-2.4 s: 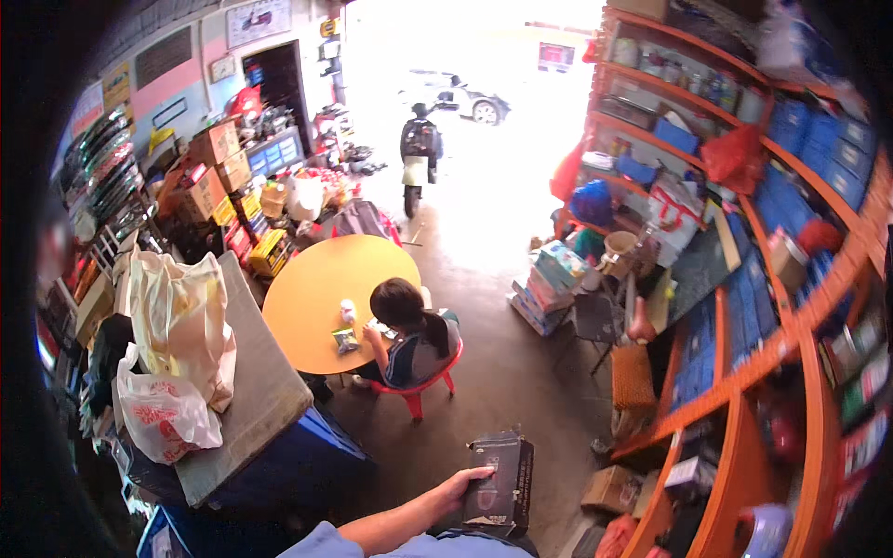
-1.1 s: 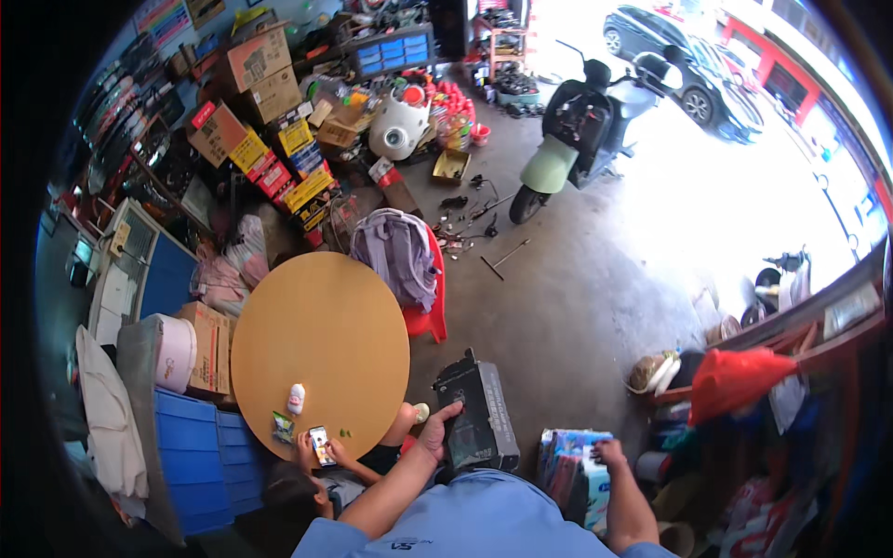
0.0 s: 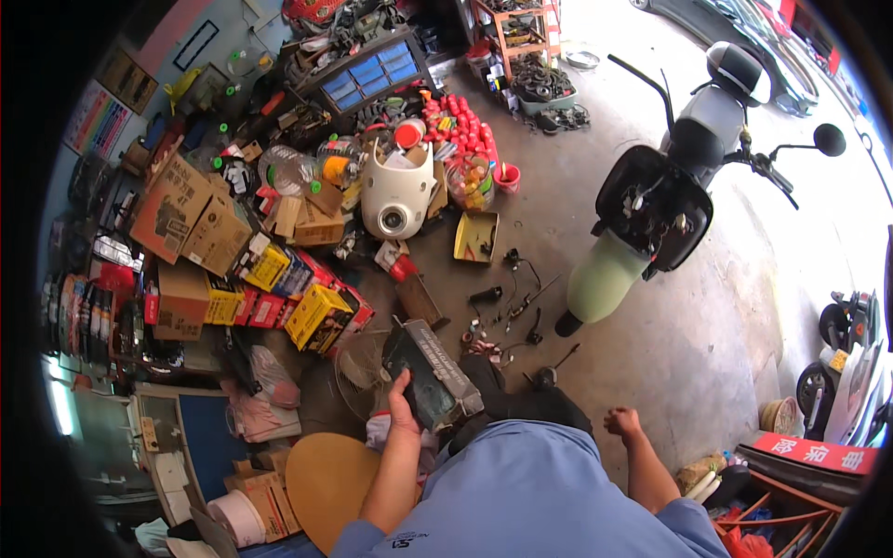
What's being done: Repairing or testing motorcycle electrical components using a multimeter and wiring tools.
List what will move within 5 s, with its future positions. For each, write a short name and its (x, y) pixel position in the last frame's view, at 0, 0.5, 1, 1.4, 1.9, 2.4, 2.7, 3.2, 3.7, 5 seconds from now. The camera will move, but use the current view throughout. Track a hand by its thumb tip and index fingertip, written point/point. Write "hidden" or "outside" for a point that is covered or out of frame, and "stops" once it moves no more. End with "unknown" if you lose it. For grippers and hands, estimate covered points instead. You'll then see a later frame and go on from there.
worn black cardboard box: (431, 374) (460, 205) (467, 142) (469, 158) (440, 238) (436, 294) (455, 306) (496, 359) (500, 391) (468, 321)
left hand: (410, 372)/(423, 366) (434, 215)/(444, 218) (460, 166)/(465, 175) (466, 167)/(470, 179) (450, 248)/(455, 262) (439, 294)/(448, 300) (444, 305)/(470, 302) (465, 354)/(500, 357) (480, 388)/(503, 397) (507, 352)/(515, 354)
right hand: (610, 415)/(607, 416) (588, 385)/(586, 382) (449, 391)/(452, 392) (424, 317)/(429, 318) (436, 291)/(442, 290) (429, 302)/(446, 306) (442, 311)/(452, 316) (482, 361)/(486, 363) (484, 404)/(489, 404) (489, 382)/(496, 388)

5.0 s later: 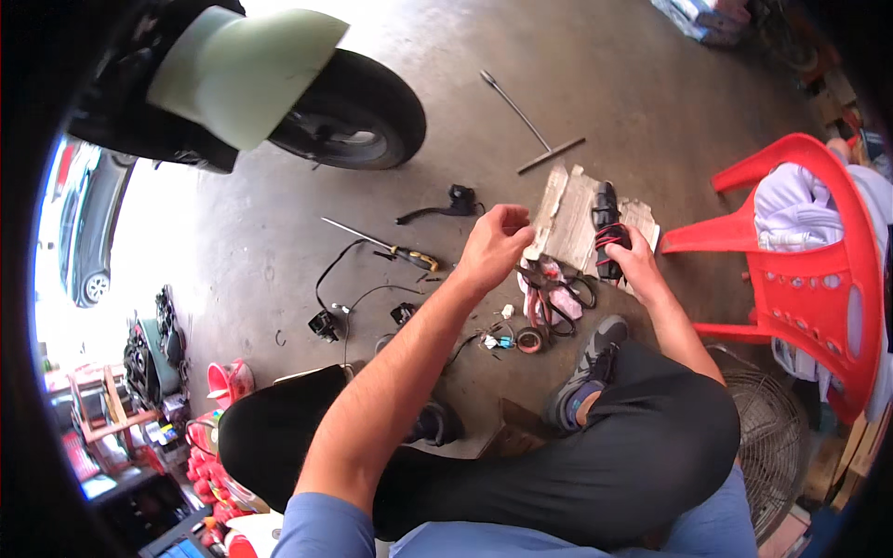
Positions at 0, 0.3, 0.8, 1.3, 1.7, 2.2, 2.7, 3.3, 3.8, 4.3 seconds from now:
black clamp multimeter: (607, 230) (517, 199) (362, 190) (279, 166) (256, 163) (260, 212) (284, 251) (339, 292) (397, 224) (406, 212)
red and black test leads: (610, 237) (556, 217) (429, 222) (512, 130) (575, 150) (535, 146) (599, 147) (534, 222) (473, 300) (473, 283)
left hand: (530, 228)/(522, 215) (487, 155)/(487, 172) (302, 182)/(331, 190) (216, 186)/(246, 183) (212, 181)/(231, 180) (224, 213)/(231, 214) (250, 234)/(250, 239) (285, 252)/(298, 245) (373, 205)/(410, 198) (409, 232)/(412, 188)
right hand: (610, 248)/(610, 230) (571, 245)/(542, 180) (503, 257)/(497, 247) (620, 200)/(619, 200) (676, 162)/(680, 167) (700, 171)/(702, 170) (731, 104)/(715, 117) (580, 174)/(573, 182) (454, 280)/(451, 255) (481, 257)/(469, 236)

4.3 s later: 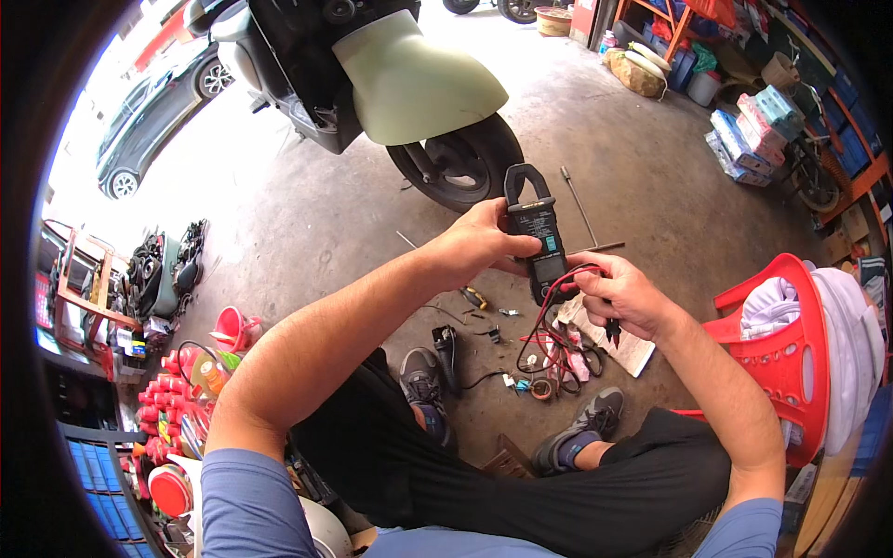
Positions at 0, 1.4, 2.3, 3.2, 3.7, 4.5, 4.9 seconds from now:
black clamp multimeter: (537, 233) (529, 221) (523, 198) (529, 200) (510, 190) (528, 195) (469, 143)
red and black test leads: (561, 293) (561, 293) (562, 274) (570, 271) (557, 282) (571, 276) (596, 205)
left hand: (539, 244)/(542, 222) (529, 229)/(528, 209) (532, 203)/(517, 184) (533, 208)/(524, 181) (512, 193)/(505, 172) (527, 196)/(531, 178) (445, 130)/(456, 128)
right hand: (578, 273)/(563, 265) (579, 279)/(592, 275) (578, 246)/(588, 235) (593, 240)/(602, 239) (624, 293)/(624, 288) (580, 265)/(574, 260) (623, 244)/(613, 244)

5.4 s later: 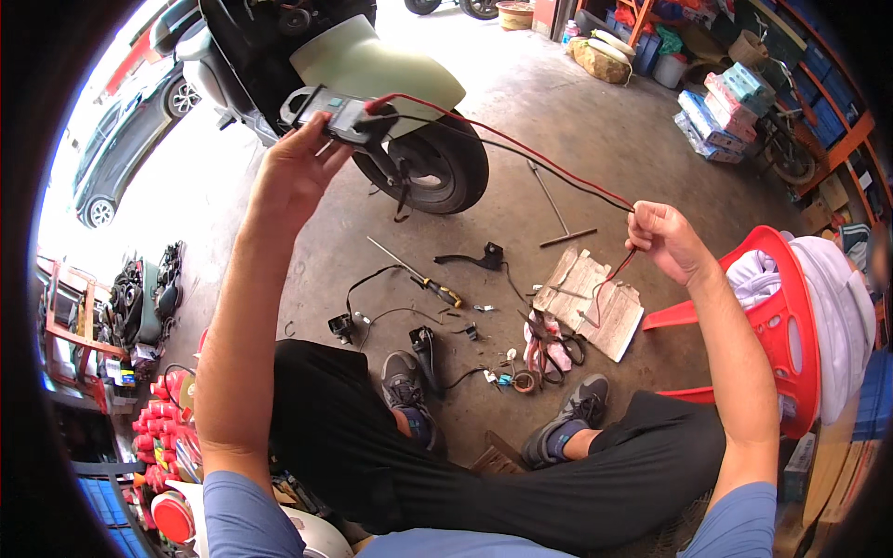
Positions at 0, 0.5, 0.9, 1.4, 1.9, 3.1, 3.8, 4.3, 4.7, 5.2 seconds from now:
black clamp multimeter: (339, 116) (281, 116) (304, 132) (531, 260) (571, 296) (569, 286) stops
red and black test leads: (558, 170) (531, 167) (551, 225) (614, 316) (589, 353) (587, 334) (571, 334) (557, 343) stops
left hand: (312, 119)/(331, 113) (258, 125)/(272, 117) (283, 133)/(297, 127) (530, 260)/(523, 241) (569, 296)/(567, 281) (561, 331)/(564, 343) (535, 369)/(535, 359) (475, 380)/(470, 370) (482, 377)/(478, 367) (490, 376)/(486, 365)
right hand: (643, 205)/(641, 229) (647, 231)/(645, 242) (675, 280)/(675, 286) (661, 327)/(647, 334) (619, 368)/(606, 380) (631, 356)/(623, 349) (602, 290)/(592, 286) (535, 354)/(527, 353) (529, 371)/(523, 369) (516, 372)/(505, 368)

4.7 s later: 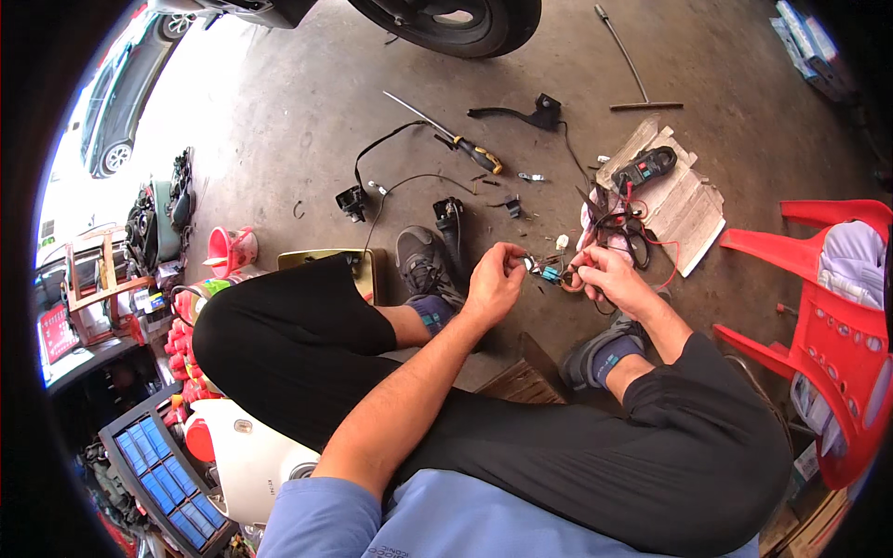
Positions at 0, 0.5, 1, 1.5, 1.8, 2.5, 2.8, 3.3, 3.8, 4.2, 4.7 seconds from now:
black cable with small plastic connectors: (532, 265) (534, 264) (536, 266) (539, 261) (535, 262) (544, 262) (544, 261) (544, 262) (545, 262) (548, 257) (558, 245)
left hand: (521, 270)/(517, 255) (532, 270)/(527, 255) (536, 266)/(532, 258) (563, 279)/(552, 267) (583, 275)/(569, 264) (568, 283)/(565, 266) (565, 282)/(562, 265) (564, 285)/(561, 266) (565, 285)/(562, 266) (560, 275)/(555, 264) (592, 259)/(582, 257)
right hand: (582, 272)/(574, 268) (565, 271)/(551, 262) (565, 271)/(552, 263) (575, 254)/(567, 252) (583, 252)/(575, 246) (588, 259)/(570, 253) (590, 261)/(575, 259) (590, 262)/(573, 260) (589, 260)/(572, 259) (609, 239)/(598, 242) (620, 236)/(615, 237)

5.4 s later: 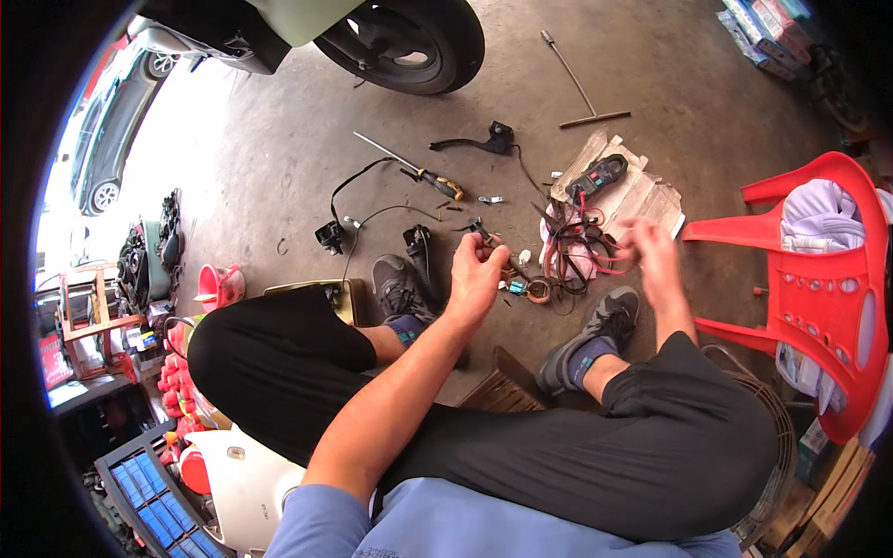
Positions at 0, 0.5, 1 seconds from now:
red and black test leads: (586, 251) (617, 262) (609, 237)
left hand: (506, 249)/(499, 246) (586, 256)/(574, 244) (607, 253)/(605, 239)
right hand: (639, 224)/(624, 226) (652, 233)/(650, 227) (640, 251)/(643, 241)

